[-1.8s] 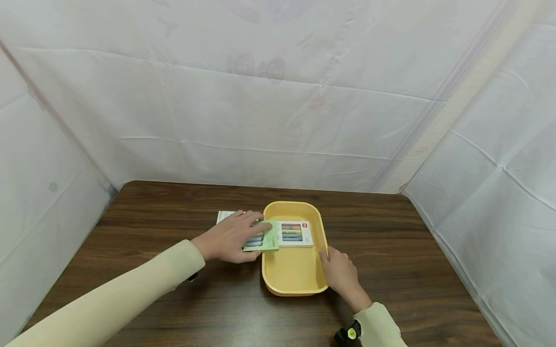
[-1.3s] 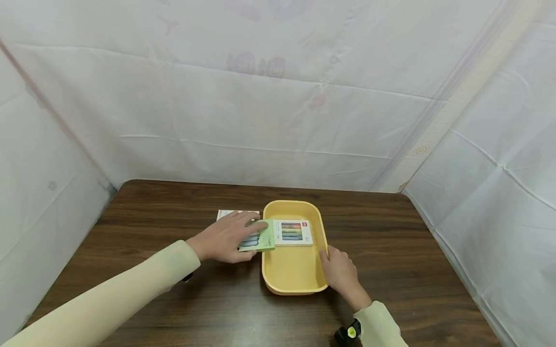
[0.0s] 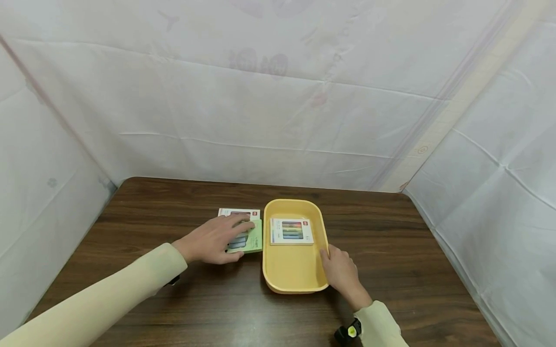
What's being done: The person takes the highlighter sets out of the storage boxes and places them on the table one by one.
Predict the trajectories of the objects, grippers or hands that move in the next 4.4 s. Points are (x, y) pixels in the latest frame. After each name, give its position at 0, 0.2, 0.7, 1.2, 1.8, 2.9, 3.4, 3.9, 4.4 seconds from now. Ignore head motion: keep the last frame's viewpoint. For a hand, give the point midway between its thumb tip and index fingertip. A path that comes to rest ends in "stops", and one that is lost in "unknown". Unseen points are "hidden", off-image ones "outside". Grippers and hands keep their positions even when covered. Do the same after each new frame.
green panda highlighter box: (239, 237) (235, 238) (230, 242) (233, 247) stops
left hand: (242, 239) (239, 240) (234, 245) (236, 252) (239, 257) (239, 262) (236, 264) (236, 262) (237, 259)

